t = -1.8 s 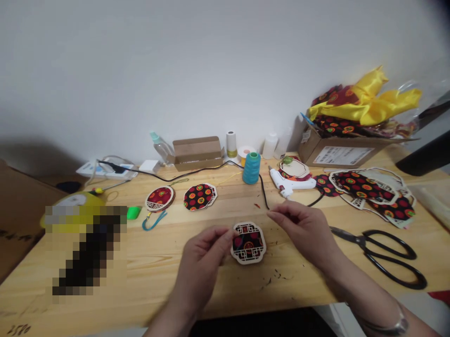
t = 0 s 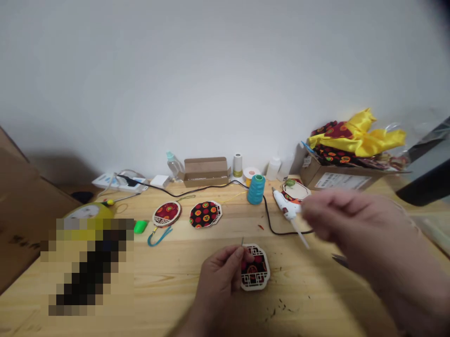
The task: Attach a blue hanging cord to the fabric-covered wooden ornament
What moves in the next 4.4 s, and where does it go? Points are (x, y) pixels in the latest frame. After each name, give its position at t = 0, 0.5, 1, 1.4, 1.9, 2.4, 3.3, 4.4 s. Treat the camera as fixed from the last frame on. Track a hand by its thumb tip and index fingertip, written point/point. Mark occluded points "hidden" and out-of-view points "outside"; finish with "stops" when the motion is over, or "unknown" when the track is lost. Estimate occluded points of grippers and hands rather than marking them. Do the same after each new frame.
thin blue cord: (242, 244) (249, 246) (249, 246) (249, 248) (248, 249) (249, 250) (265, 256) (257, 274)
left hand: (244, 247)/(249, 259) (251, 249)/(256, 247) (250, 251)/(256, 249) (250, 252)/(258, 253) (249, 252)/(255, 252) (250, 252)/(254, 249) (255, 264)/(264, 265) (262, 268)/(271, 288)
right hand: (286, 226)/(291, 235) (251, 255)/(252, 266) (254, 262)/(243, 269) (254, 270)/(245, 279) (253, 272)/(245, 282) (255, 267)/(246, 268) (277, 242)/(283, 253) (271, 328)/outside

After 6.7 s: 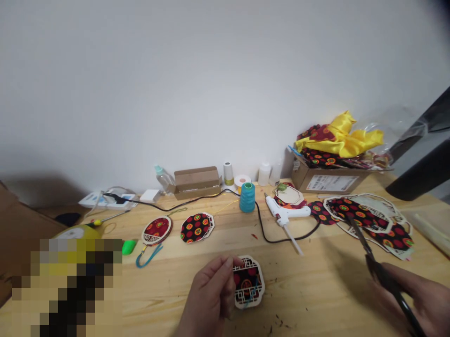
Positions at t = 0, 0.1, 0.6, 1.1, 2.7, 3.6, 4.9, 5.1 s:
black scissors: (378, 270) (360, 273) (283, 293) (274, 301) hidden (354, 288) stops
thin blue cord: (243, 298) (243, 302) (237, 302) (241, 273) (227, 304) (244, 280) stops
left hand: (237, 259)/(241, 266) (237, 260)/(241, 267) (235, 256)/(244, 265) (246, 269)/(252, 289) (207, 248)/(239, 253) (236, 266)/(256, 263) (243, 283)/(243, 300) (242, 282)/(241, 300)
right hand: (368, 281)/(367, 279) (345, 286)/(338, 273) (280, 320)/(276, 311) (273, 327)/(266, 317) unknown

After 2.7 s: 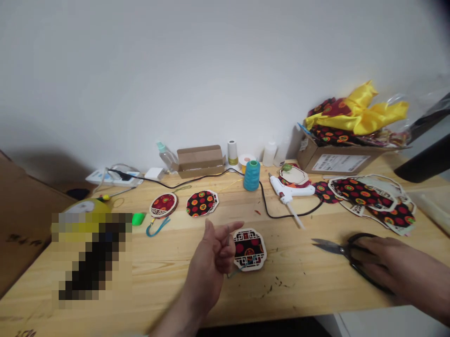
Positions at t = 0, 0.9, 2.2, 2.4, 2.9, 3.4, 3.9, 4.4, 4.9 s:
thin blue cord: (232, 265) (248, 246) (247, 247) (246, 245) (245, 245) (237, 239) (231, 225) (242, 228) (245, 228)
left hand: (212, 218)/(243, 224) (240, 234)/(259, 233) (246, 249)/(246, 263) (245, 248)/(244, 263) (244, 247)/(245, 261) (236, 242)/(241, 254) (233, 228)/(239, 233) (247, 231)/(250, 228) (249, 232)/(253, 230)

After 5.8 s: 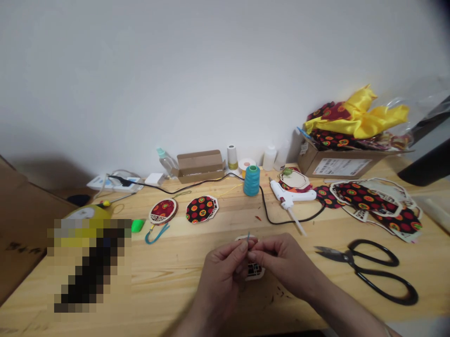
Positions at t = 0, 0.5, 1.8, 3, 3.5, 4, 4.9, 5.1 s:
black scissors: (357, 263) (357, 263) (357, 263) (357, 263) (357, 263) (357, 263) (328, 283) (322, 287)
thin blue cord: (248, 240) (250, 248) (270, 243) (244, 278) (241, 299) (236, 301) (241, 299) (241, 300)
left hand: (249, 243)/(253, 236) (251, 246)/(255, 241) (258, 253)/(268, 260) (246, 244)/(249, 255) (244, 246)/(249, 248) (239, 245)/(246, 252) stops
right hand: (248, 255)/(246, 269) (249, 258)/(244, 268) (286, 221)/(289, 232) outside unknown

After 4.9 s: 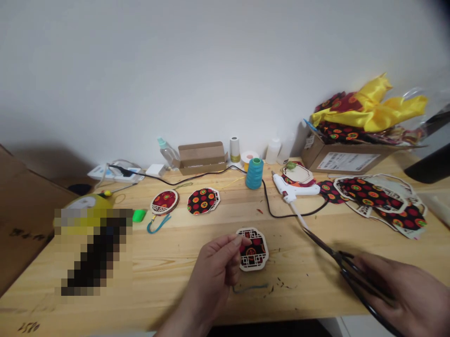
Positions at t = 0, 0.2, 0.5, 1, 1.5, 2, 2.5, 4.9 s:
black scissors: (327, 276) (323, 279) (304, 277) (280, 270) (282, 268) (309, 304) hidden (364, 264)
thin blue cord: (243, 289) (242, 290) (237, 290) (243, 291) (245, 289) (239, 287) (245, 291) (258, 270)
left hand: (243, 238)/(249, 246) (242, 238)/(248, 245) (237, 240)/(243, 249) (248, 250)/(258, 259) (250, 252)/(260, 258) (234, 234)/(240, 239) (214, 225)/(248, 227) (257, 272)/(264, 281)

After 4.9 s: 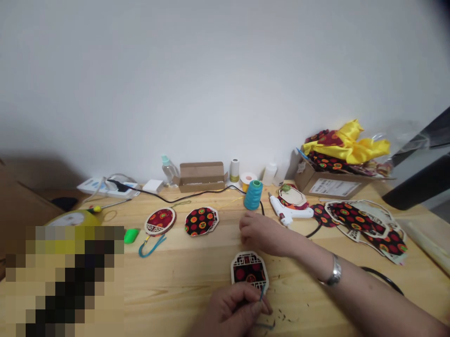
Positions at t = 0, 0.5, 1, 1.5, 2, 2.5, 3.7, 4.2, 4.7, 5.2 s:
thin blue cord: (262, 300) (260, 296) (251, 291) (255, 274) (254, 266) (253, 267) (246, 258) (248, 259) (251, 264) (250, 263)
left hand: (262, 302)/(268, 312) (261, 302)/(267, 314) (253, 273)/(256, 282) (258, 270)/(265, 269) (258, 269)/(266, 269) (259, 270)/(265, 266) (253, 265)/(257, 274) (253, 267)/(257, 275) (256, 272)/(259, 279) (254, 272)/(258, 279)
right hand: (246, 237)/(245, 247) (272, 131)/(272, 137) (301, 239)/(301, 246) (269, 281)/(272, 292) (266, 278)/(271, 290) (262, 282)/(273, 294) (263, 281)/(261, 281) (264, 276)/(257, 267) (268, 258)/(268, 270) (267, 272)/(254, 272)

